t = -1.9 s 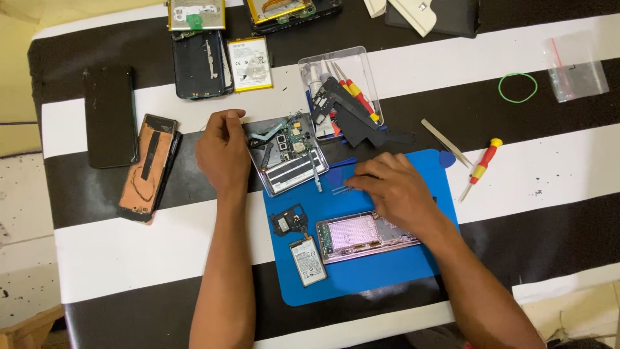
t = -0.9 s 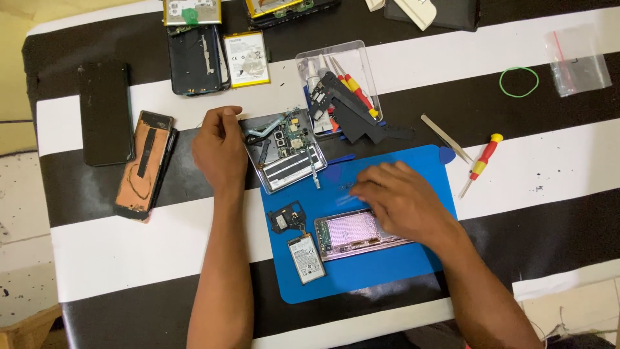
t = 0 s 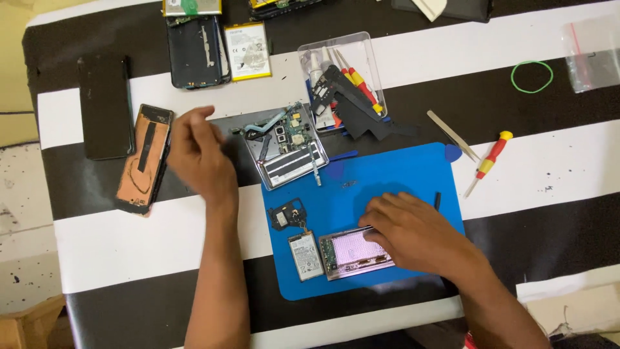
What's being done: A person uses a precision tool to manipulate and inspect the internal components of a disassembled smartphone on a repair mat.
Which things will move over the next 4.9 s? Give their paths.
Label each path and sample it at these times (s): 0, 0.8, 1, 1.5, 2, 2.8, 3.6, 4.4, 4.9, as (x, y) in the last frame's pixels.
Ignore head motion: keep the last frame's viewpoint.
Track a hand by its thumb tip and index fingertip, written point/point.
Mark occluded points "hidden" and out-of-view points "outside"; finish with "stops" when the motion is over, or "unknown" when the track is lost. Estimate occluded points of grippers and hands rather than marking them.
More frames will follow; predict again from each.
pink disassembled smartphone frame: (368, 251) (369, 254) (373, 262) (372, 273) (378, 286) (378, 286) (380, 297) (378, 326) (378, 287)
dark metal tweezers: hidden hidden hidden (395, 239) (394, 260) (412, 256) (371, 209) (366, 264) (435, 269)
left hand: (193, 115)/(214, 110) (340, 259)/(324, 235) (340, 266)/(330, 249) (339, 274)/(333, 269) (318, 293)/(329, 297) (322, 289)/(331, 295) (325, 315)/(323, 319) (320, 339)/(324, 348) (315, 289)/(313, 288)
right hand: (366, 237)/(366, 226) (376, 236)/(375, 235) (381, 250)/(381, 248) (394, 246)/(383, 234) (394, 268)/(382, 254) (401, 260)/(389, 247) (378, 214)/(375, 206) (364, 276)/(354, 264) (446, 294)/(390, 262)

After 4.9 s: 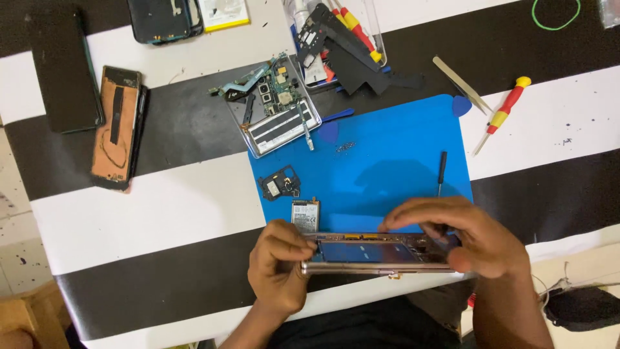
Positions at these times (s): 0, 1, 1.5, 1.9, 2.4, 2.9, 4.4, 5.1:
pink disassembled smartphone frame: (378, 254) (364, 220) (357, 222) (353, 237) (356, 259) (353, 256) (340, 234) (341, 234)
dark metal tweezers: (441, 233) (466, 213) (460, 216) (424, 224) (372, 236) hidden (409, 212) (390, 218)
left hand: (309, 258)/(308, 258) (295, 214)/(294, 188) (290, 227)/(291, 179) (307, 236)/(312, 185) (335, 221)/(333, 201) (340, 223)/(337, 203) (314, 205)/(307, 187) (318, 205)/(311, 186)
right hand: (454, 259)/(391, 227) (434, 200)/(412, 213) (427, 206)/(411, 226) (411, 218)/(398, 222) (359, 228)/(355, 211) (367, 228)/(355, 214) (422, 231)/(415, 210) (390, 230)/(379, 218)

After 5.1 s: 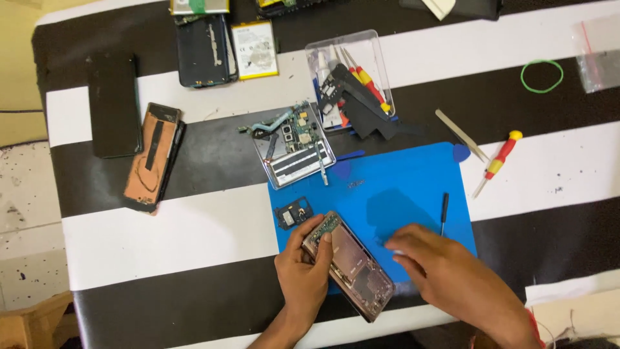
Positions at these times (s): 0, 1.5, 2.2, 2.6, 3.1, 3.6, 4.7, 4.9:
pink disassembled smartphone frame: (349, 266) (354, 257) stops
dark metal tweezers: (395, 252) (388, 206) (386, 208) (396, 190) (392, 181) (403, 175) (415, 175) (418, 174)
left hand: (328, 236)/(322, 218) (340, 214)/(340, 197) stops
right hand: (395, 264)/(385, 252) (377, 202)/(369, 199) (375, 201)/(364, 211) (382, 189)/(376, 199) (384, 178)/(382, 183) (389, 172)/(393, 174) (386, 183)/(416, 171) (385, 183)/(419, 170)

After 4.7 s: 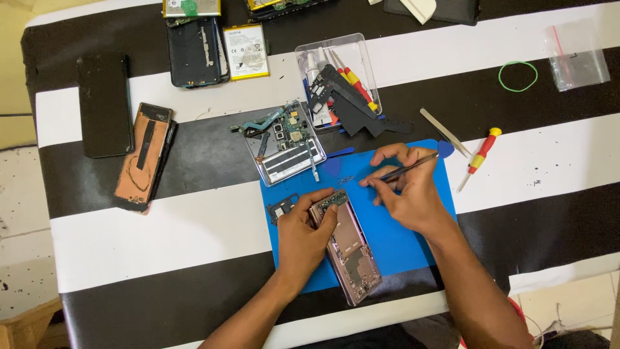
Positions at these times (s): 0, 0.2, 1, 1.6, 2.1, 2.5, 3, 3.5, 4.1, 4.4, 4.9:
dark metal tweezers: (402, 170) (405, 168) (400, 177) (366, 201) (368, 206) (369, 215) (365, 225) (359, 232) (359, 230) (359, 226) (364, 219)
right hand: (375, 179)/(403, 165) (374, 178)/(405, 164) (381, 190)/(389, 184) (346, 210)/(336, 188) (346, 214)/(337, 193) (351, 207)/(345, 204) (349, 208)/(339, 209) (349, 215)/(345, 214) (346, 214)/(347, 210) (349, 212)/(349, 210) (351, 209)/(349, 208)

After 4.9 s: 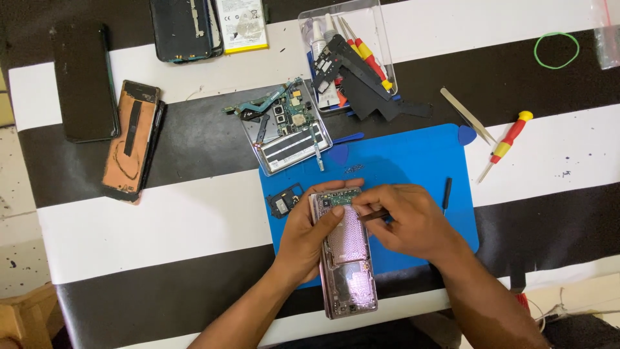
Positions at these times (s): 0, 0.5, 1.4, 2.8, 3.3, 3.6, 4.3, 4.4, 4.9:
dark metal tweezers: (373, 215) (375, 203) (377, 213) (367, 227) (360, 233) (360, 233) (359, 233) (359, 230) (369, 223)
right hand: (359, 203)/(357, 203) (359, 207)/(357, 203) (363, 198)/(350, 198) (355, 207)/(353, 202) (355, 213)/(351, 212) (353, 214)/(359, 216) (352, 216)/(356, 218) (350, 217)/(355, 216) (353, 206)/(345, 203)

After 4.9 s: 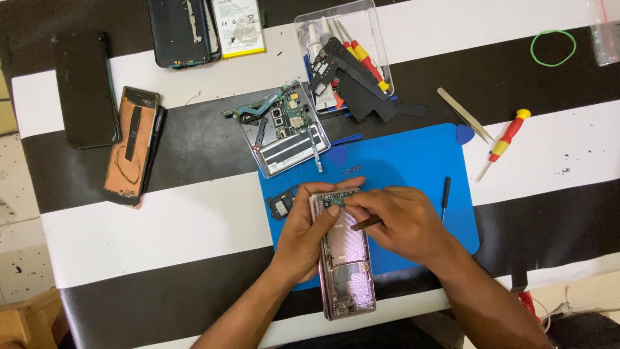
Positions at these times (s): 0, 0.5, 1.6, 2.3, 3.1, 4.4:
dark metal tweezers: (366, 223) (366, 231) (393, 209) stops
small black screwdriver: (446, 199) (446, 199) (446, 199) (443, 183) (370, 225) (370, 227)
left hand: (339, 206)/(337, 189) (341, 206)/(342, 189) (340, 211)/(343, 196) stops
right hand: (352, 207)/(344, 204) (355, 210)/(352, 211) (431, 212)/(454, 192) (438, 195)/(453, 163) (371, 236)/(383, 232) (372, 235)/(378, 226)

